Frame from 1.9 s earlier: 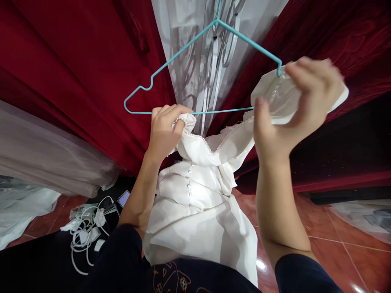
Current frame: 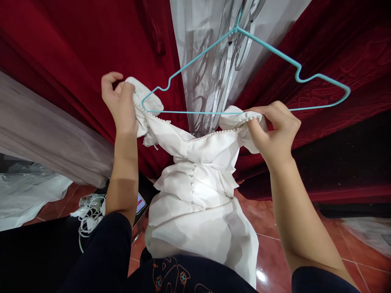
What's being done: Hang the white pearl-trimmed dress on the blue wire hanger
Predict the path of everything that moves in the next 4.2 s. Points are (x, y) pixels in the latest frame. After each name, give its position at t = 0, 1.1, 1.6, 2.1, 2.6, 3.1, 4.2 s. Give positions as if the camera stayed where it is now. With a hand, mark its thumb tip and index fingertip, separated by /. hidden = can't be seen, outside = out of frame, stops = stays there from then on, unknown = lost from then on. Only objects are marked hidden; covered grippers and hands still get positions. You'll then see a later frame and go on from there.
white pearl-trimmed dress: (199, 187) (206, 182) (207, 184) (205, 187) (204, 185) (206, 185) (204, 190)
blue wire hanger: (233, 78) (227, 75) (226, 77) (225, 78) (227, 77) (227, 77) (224, 77)
left hand: (126, 67)/(121, 79) (205, 116)/(224, 117) (204, 119)/(224, 118) (207, 120)/(223, 118) (145, 97)/(156, 85) unknown
right hand: (248, 117)/(243, 117) (331, 111)/(358, 97) (306, 69)/(324, 59) (228, 122)/(225, 117) (235, 119)/(231, 115) (244, 116)/(238, 117) (230, 120)/(228, 114)

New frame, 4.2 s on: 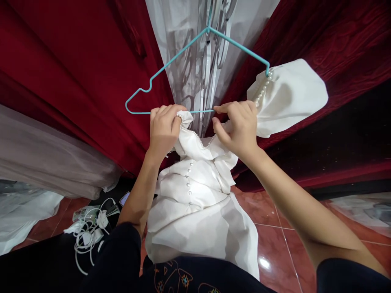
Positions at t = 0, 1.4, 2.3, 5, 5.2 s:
left hand: (177, 116)/(188, 113) (168, 120)/(179, 117) (122, 98)/(119, 105) (193, 119)/(206, 122) (194, 119)/(208, 121)
right hand: (217, 119)/(215, 113) (248, 127)/(246, 121) (244, 109)/(245, 113) (271, 51)/(271, 49) (298, 52)/(276, 65)

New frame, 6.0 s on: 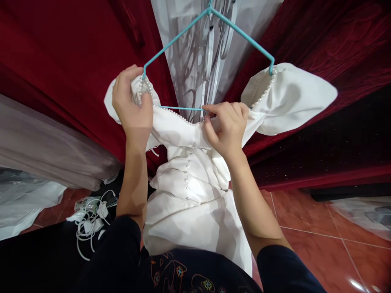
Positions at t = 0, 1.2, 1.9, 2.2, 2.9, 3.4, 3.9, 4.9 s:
blue wire hanger: (208, 67) (208, 67) (211, 67) (215, 65) (216, 65) (216, 66) (216, 66) (211, 68)
left hand: (142, 91)/(140, 70) (154, 125)/(162, 120) (182, 117)/(198, 109) (183, 114)/(200, 110) (186, 111)/(204, 107) (186, 125)/(197, 111) (132, 96)/(126, 92) (207, 108)/(218, 113)
right hand: (208, 118)/(201, 111) (203, 111)/(205, 113) (208, 121)/(204, 112) (251, 96)/(275, 57) (329, 110)/(334, 96) (232, 111)/(225, 107) (232, 112)/(225, 105) (233, 118)/(222, 107)

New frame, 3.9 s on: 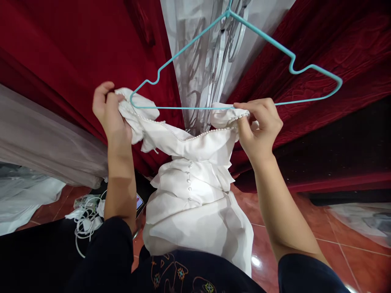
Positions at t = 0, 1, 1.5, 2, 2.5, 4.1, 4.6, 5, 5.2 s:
blue wire hanger: (226, 68) (221, 71) (221, 70) (220, 69) (219, 70) (219, 67) (214, 67) (218, 68) (229, 68)
left hand: (140, 95)/(135, 91) (215, 110)/(226, 115) (207, 113)/(223, 116) (205, 114)/(219, 118) (211, 116)/(224, 118) (190, 112)/(202, 111) (183, 113)/(201, 105) (184, 114)/(204, 106) (194, 114)/(211, 108)
right hand: (240, 114)/(232, 108) (240, 120)/(230, 109) (363, 85)/(380, 70) (311, 37)/(307, 32) (222, 120)/(216, 108) (252, 97)/(273, 69) (270, 89)/(270, 72) unknown

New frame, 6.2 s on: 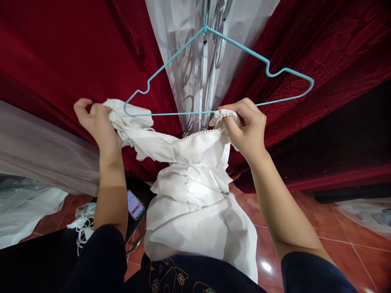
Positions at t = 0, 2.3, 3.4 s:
left hand: (93, 93)/(97, 104) (211, 129)/(207, 108) (145, 91)/(147, 87)

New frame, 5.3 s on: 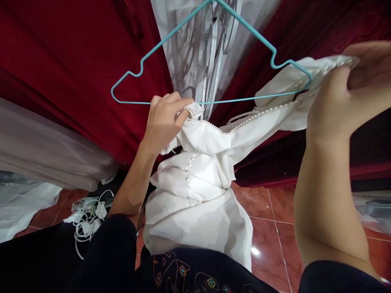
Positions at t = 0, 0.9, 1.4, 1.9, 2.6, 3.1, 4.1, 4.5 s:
white pearl-trimmed dress: (197, 183) (193, 193) (191, 184) (194, 183) (194, 179) (194, 179) (197, 182) (196, 182)
blue wire hanger: (211, 60) (219, 64) (220, 65) (220, 63) (220, 62) (215, 63) (212, 64) (215, 66)
left hand: (184, 111)/(196, 108) (156, 127)/(150, 127) (108, 42)/(103, 43) (197, 79)/(197, 73) (196, 112)/(216, 112) (194, 114)/(211, 116) (156, 87)/(144, 80) (142, 87)/(145, 88)
right hand: (334, 73)/(338, 56) (241, 112)/(230, 105) (244, 112)/(232, 108) (245, 111)/(233, 106) unknown

